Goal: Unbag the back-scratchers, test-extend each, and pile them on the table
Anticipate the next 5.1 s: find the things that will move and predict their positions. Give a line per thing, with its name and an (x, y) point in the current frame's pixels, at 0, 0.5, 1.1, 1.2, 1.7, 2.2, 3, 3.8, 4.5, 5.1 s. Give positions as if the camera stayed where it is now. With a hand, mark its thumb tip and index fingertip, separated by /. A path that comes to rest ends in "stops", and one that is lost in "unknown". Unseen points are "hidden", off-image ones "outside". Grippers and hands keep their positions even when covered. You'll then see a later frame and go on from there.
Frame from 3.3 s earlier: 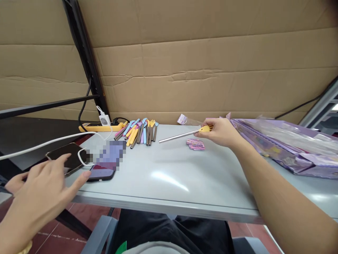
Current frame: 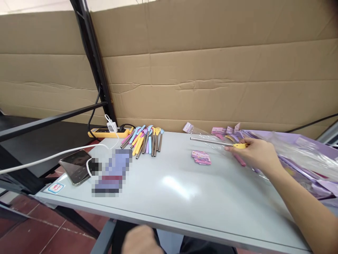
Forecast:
yellow telescopic back-scratcher: (219, 143) (227, 139) (225, 144) (224, 145) (199, 146) (192, 144) (197, 144) (188, 136) (148, 133) (145, 133)
white charging cable: (71, 150) (69, 146) (74, 152) (73, 153) (91, 153) stops
right hand: (226, 146)/(242, 153) (234, 143)/(249, 150) (231, 147)/(245, 151) (230, 147)/(245, 151) (204, 144)/(220, 144) (196, 144)/(200, 144) (205, 142)/(207, 138) (195, 158)/(199, 153) stops

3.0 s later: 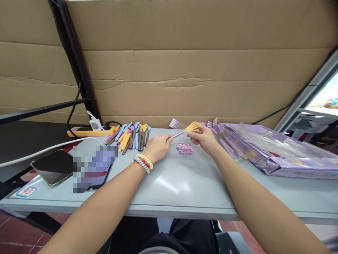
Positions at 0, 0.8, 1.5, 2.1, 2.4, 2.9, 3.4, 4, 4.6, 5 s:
yellow telescopic back-scratcher: (178, 134) (171, 128) (133, 128) (131, 128) (130, 132) stops
clear plastic sleeve: (183, 126) (183, 126) (183, 126) (183, 126) (183, 126) (183, 126) (195, 134) (167, 142) (158, 185) (174, 194)
small pink paper label: (174, 123) (174, 123) (174, 123) (174, 123) (174, 123) (174, 123) (174, 123) (146, 114) (177, 136) (174, 139)
left hand: (171, 139)/(171, 141) (164, 138)/(166, 136) (136, 134)/(135, 130) (138, 135)/(129, 133) (164, 142)/(158, 137) (176, 157)/(170, 149) (175, 157)/(171, 150) (156, 120)/(155, 123) (177, 142)/(174, 139) (176, 145)/(174, 146)
right hand: (186, 134)/(189, 131) (179, 150)/(184, 146) (180, 150)/(183, 147) (180, 151)/(183, 147) (181, 150)/(182, 146) (177, 148)/(180, 149) (201, 138)/(204, 136) (174, 153)/(180, 153) (175, 140)/(176, 141) (178, 135)/(180, 141)

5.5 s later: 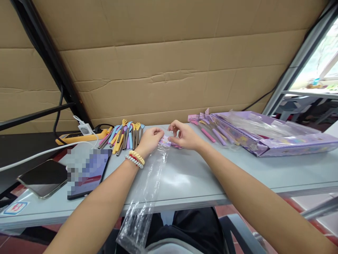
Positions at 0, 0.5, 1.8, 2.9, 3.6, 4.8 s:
clear plastic sleeve: (146, 194) (155, 194) (162, 179) (156, 185) (167, 174) hidden
small pink paper label: (165, 141) (166, 140) (178, 140) (175, 142) stops
left hand: (164, 133)/(164, 135) (164, 133)/(162, 126) (159, 136)/(158, 130) (167, 137)/(165, 128) (159, 126)/(159, 129) (159, 130)/(155, 127)
right hand: (170, 139)/(171, 134) (168, 138)/(169, 138) (179, 139)/(181, 137) (167, 135)/(173, 141) (166, 139)/(168, 141) unknown

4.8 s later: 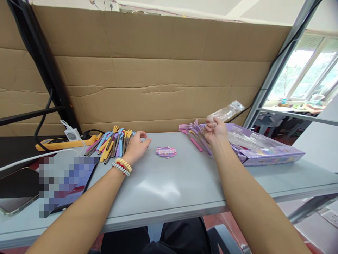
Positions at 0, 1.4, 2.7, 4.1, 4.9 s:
pink telescopic back-scratcher: (194, 141) (189, 139) (162, 153) (145, 132) (185, 127)
clear plastic sleeve with pink header: (193, 140) (188, 138) (161, 153) (140, 132) (158, 130)
left hand: (150, 138)/(146, 135) (157, 159)/(155, 152) (153, 134)/(152, 144) (132, 123)/(134, 127) (136, 129)/(135, 130)

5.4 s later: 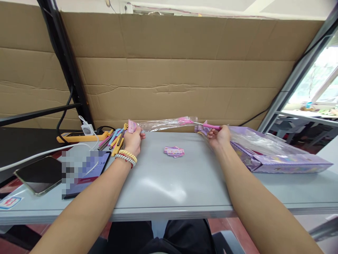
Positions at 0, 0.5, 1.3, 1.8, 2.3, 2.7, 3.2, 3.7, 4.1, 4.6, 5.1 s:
pink telescopic back-scratcher: (201, 123) (196, 128) (186, 138) (172, 144) (171, 139) (178, 130) (203, 127) (200, 131) (194, 128) (175, 129) (171, 134)
clear plastic sleeve with pink header: (163, 125) (155, 130) (168, 141) stops
left hand: (140, 127)/(140, 128) (144, 131)/(141, 131) (155, 141)/(149, 130) (168, 140)/(169, 144) (170, 141)/(169, 147) (165, 135)/(163, 138) (133, 128)/(136, 127) (136, 128)/(140, 128) (137, 128)/(140, 128) (152, 134)/(152, 137) (165, 137)/(163, 141)

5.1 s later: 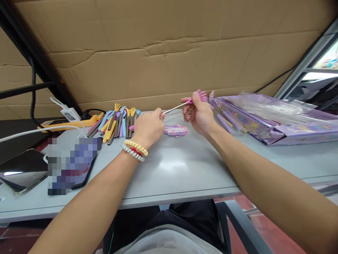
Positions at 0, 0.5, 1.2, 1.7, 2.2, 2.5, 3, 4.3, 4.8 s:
pink telescopic back-scratcher: (170, 111) (169, 115) (183, 105) (182, 108) (179, 111) (179, 110) (179, 111) (184, 110) (194, 109)
white charging cable: (40, 130) (40, 130) (40, 130) (40, 130) (31, 108) (26, 95) (37, 122) (23, 127) (23, 127)
left hand: (163, 115)/(161, 120) (169, 116)/(166, 123) (167, 119)/(159, 118) (130, 133)/(119, 136) unknown
right hand: (193, 89)/(180, 103) (174, 105)/(175, 119) (180, 100)/(176, 107) (182, 99)/(177, 109) (178, 100)/(175, 112) (179, 101)/(175, 111) (178, 101)/(175, 112) (173, 109)/(177, 122) (176, 107)/(182, 121)

